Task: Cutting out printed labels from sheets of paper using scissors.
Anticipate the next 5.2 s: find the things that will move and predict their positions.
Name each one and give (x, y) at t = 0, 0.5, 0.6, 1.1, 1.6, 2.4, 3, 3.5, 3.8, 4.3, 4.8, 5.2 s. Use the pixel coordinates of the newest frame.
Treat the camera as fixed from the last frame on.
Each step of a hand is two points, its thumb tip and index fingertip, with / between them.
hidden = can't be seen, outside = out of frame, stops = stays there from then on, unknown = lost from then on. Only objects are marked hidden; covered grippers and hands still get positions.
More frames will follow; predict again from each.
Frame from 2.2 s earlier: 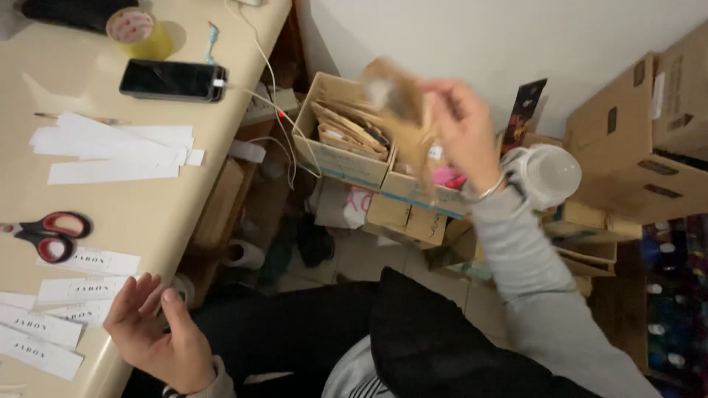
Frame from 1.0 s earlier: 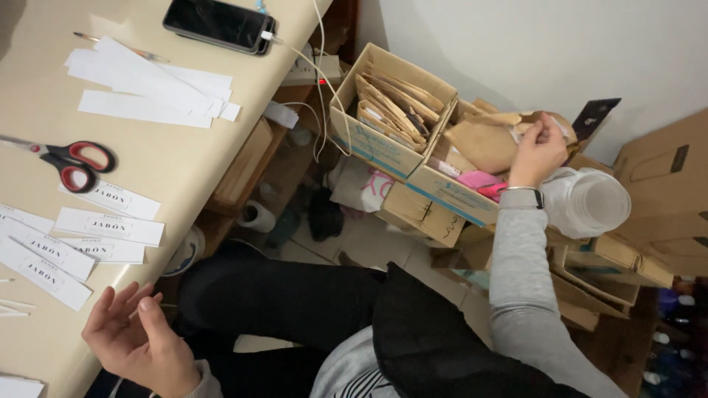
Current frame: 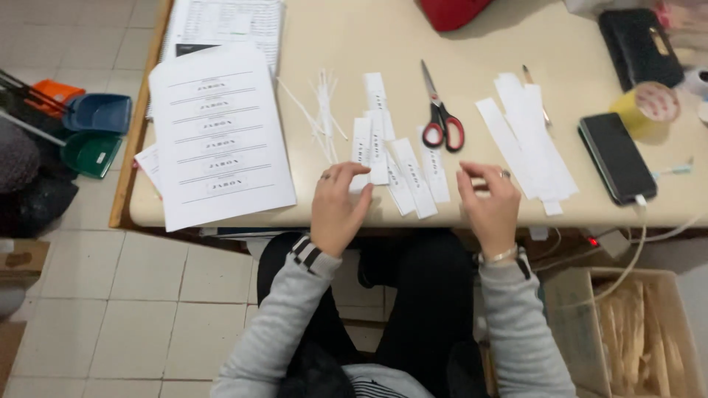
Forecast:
red and black scissors: (437, 111) (427, 112) (439, 104) (479, 136) (536, 165) (380, 185) (360, 179) (370, 174) (376, 173) stops
printed JABÓN label strip: (434, 166) (434, 166) (434, 166) (439, 164) (441, 90) (308, 63) (298, 70) (332, 69) (343, 72) stops
left hand: (367, 186)/(363, 170) (411, 173)/(391, 139) (414, 170)/(391, 132) (437, 155)/(426, 122) (438, 83)/(428, 80) (308, 103)/(306, 99) (300, 106)/(301, 109) (331, 107)/(333, 112) (341, 107)/(343, 111) stops
right hand: (461, 173)/(465, 164) (427, 133)/(442, 134) (441, 118)/(449, 126) (456, 153)/(470, 151) (486, 153)/(492, 155) (357, 216)/(362, 194) (344, 210)/(347, 198) (352, 205)/(357, 195) (359, 201)/(363, 192) (360, 202)/(363, 188) (362, 201)/(369, 199) (362, 198)/(370, 199)

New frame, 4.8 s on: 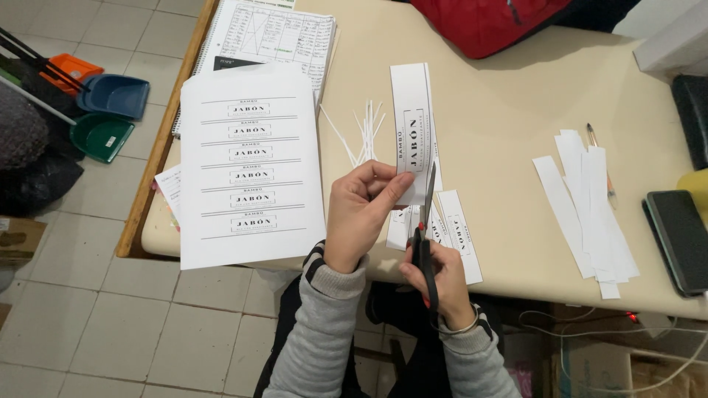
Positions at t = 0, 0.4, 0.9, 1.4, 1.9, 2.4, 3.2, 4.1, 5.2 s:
red and black scissors: (423, 234) (423, 233) (422, 233) (414, 239) (427, 243) (427, 242) (427, 239) (445, 234) (446, 230)
printed JABÓN label strip: (413, 136) (409, 140) (396, 149) (387, 177) (421, 186) (420, 185) (418, 187) (447, 217) (452, 222)
left hand: (407, 178)/(407, 180) (407, 179)/(407, 181) (403, 181)/(402, 181) (383, 170)/(386, 172) (408, 180)/(409, 185) (409, 180)/(411, 185) (408, 180)/(410, 186) (431, 210)/(423, 219) (431, 213)/(423, 222)
right hand: (402, 267)/(408, 263) (402, 264)/(409, 264) (398, 261)/(406, 265) (398, 274)/(410, 275) (401, 274)/(414, 267) (402, 266)/(413, 263) (401, 260)/(410, 263) (415, 264)/(415, 255) (414, 260)/(415, 259)

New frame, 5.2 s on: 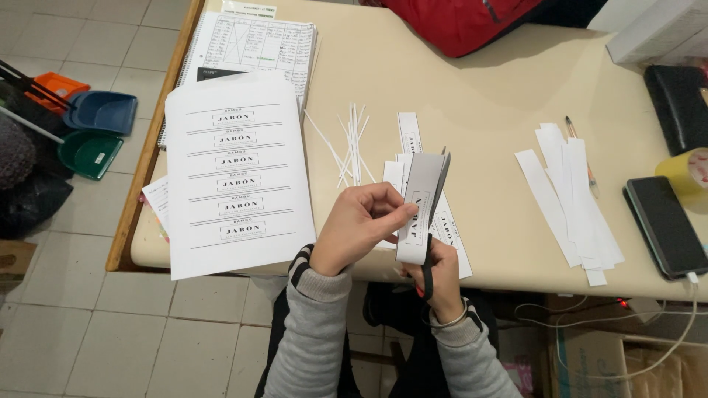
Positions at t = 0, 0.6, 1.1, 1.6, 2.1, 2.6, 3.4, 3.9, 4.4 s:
red and black scissors: (431, 223) (419, 211) (366, 186) (461, 150) (543, 150) (562, 220) (517, 201) (517, 220) (454, 191)
printed JABÓN label strip: (419, 208) (398, 203) (342, 165) (382, 189) (498, 201) (471, 206) stops
printed JABÓN label strip: (449, 230) (449, 230) (449, 230) (449, 230) (449, 230) (435, 223) (460, 243) (415, 183) (392, 157)
left hand: (412, 206)/(406, 215) (389, 203)/(386, 210) (339, 168)/(340, 173) (369, 180)/(369, 179) (414, 200)/(404, 198) (458, 285)/(470, 265) (431, 265)/(436, 265) (419, 198)/(424, 184) (382, 182)/(378, 182)
right hand: (402, 255)/(404, 254) (392, 246)/(391, 243) (353, 213)/(358, 227) (418, 196)/(419, 191) (504, 192)/(514, 186) (518, 236)/(522, 235) (461, 243)/(460, 234) (447, 190)/(455, 186) (383, 210)/(400, 204)

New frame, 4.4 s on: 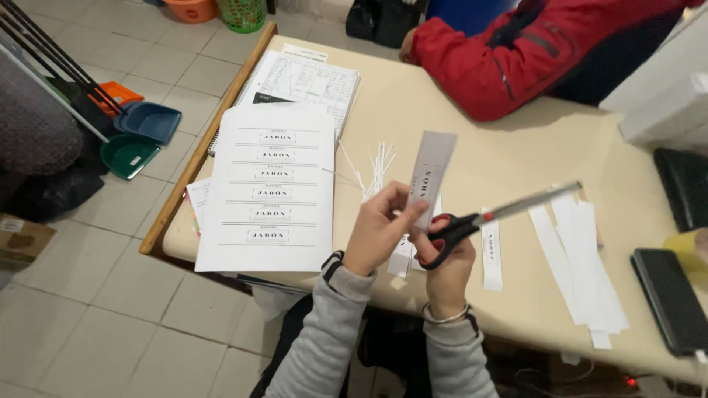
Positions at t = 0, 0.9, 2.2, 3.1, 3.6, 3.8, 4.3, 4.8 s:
red and black scissors: (482, 220) (402, 237) (405, 231) (409, 235) (411, 236) (408, 233) (407, 229) (406, 242)
printed JABÓN label strip: (427, 184) (355, 157) (353, 156) (371, 174) (375, 174) (372, 172) (369, 172) (362, 192)
left hand: (420, 200)/(416, 201) (361, 176)/(367, 184) (359, 177)/(365, 185) (372, 181)/(373, 192) (377, 181)/(376, 193) (374, 181)/(374, 193) (371, 180)/(372, 191) (350, 174)/(351, 181)
right hand: (414, 228)/(430, 226) (397, 294)/(402, 266) (398, 272)/(406, 271) (404, 285)/(413, 273) (399, 279)/(408, 269) (397, 274)/(404, 265) (394, 267)/(407, 266) (394, 276)/(410, 275)

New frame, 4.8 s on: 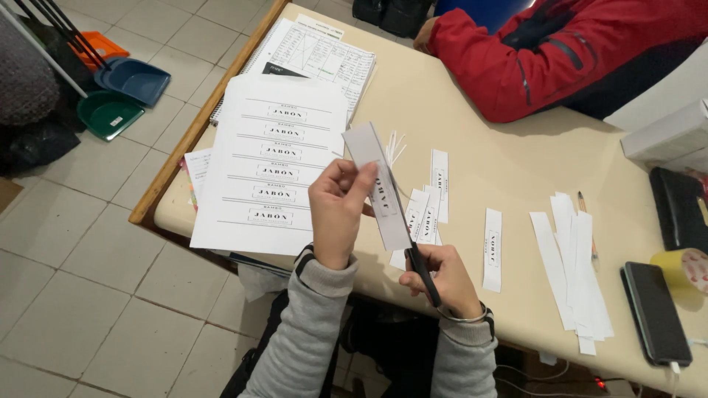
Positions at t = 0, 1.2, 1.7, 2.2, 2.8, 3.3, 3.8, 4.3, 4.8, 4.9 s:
red and black scissors: (412, 243) (423, 236) (420, 231) (412, 224) (404, 216) (485, 207) (606, 242) (574, 243) (632, 257) (603, 244)
printed JABÓN label strip: (379, 188) (405, 206) (403, 204) (399, 203) (381, 193) (372, 176) (463, 230) (503, 256) (550, 251) (534, 255)
left hand: (371, 168)/(370, 176) (402, 186)/(395, 199) (402, 185)/(394, 200) (398, 185)/(392, 197) (376, 174)/(372, 186) (371, 165)/(372, 168) (458, 225)/(450, 229) (499, 251)/(495, 250) (491, 265)/(485, 262) (486, 261)/(480, 258)
right hand: (397, 276)/(412, 277) (407, 268)/(407, 264) (403, 264)/(407, 269) (397, 252)/(400, 262) (397, 247)/(398, 258) (445, 229)/(436, 237) (545, 241)/(540, 246) (511, 258)/(529, 255) (559, 248)/(576, 252) (545, 247)/(561, 248)

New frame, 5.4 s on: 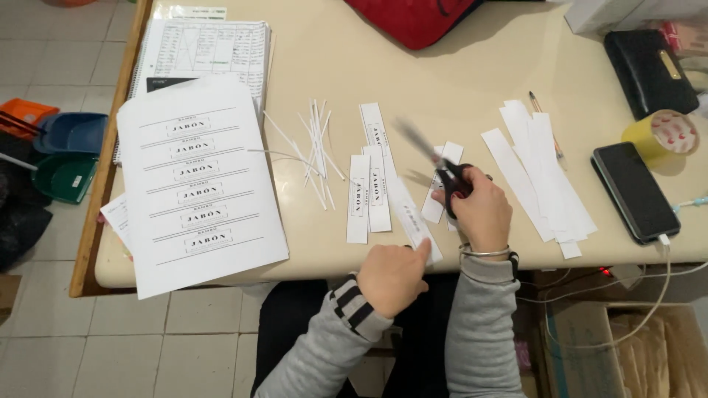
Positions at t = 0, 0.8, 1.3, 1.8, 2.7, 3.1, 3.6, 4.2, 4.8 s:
red and black scissors: (440, 166) (434, 168) (461, 160) (504, 178) (432, 193) (385, 202) (373, 211) (346, 222) (349, 223)
printed JABÓN label strip: (413, 219) (434, 217) (448, 227) (411, 249) (342, 201) (233, 195) (201, 175) (195, 168) (221, 167)
left hand: (423, 286)/(419, 244) (429, 271)/(441, 246) (429, 261)/(439, 252) (389, 229)/(393, 232) (346, 181)/(350, 178) (280, 175)/(291, 173) (273, 176)/(280, 174) (269, 177)/(275, 172) (287, 178)/(294, 175)
right hand: (438, 186)/(463, 180) (431, 202)/(464, 172) (473, 198)/(486, 175) (452, 183)/(471, 176) (389, 211)/(400, 204) (359, 237)/(365, 210) (344, 256)/(344, 238) (341, 264)/(354, 252) (343, 268)/(354, 251)

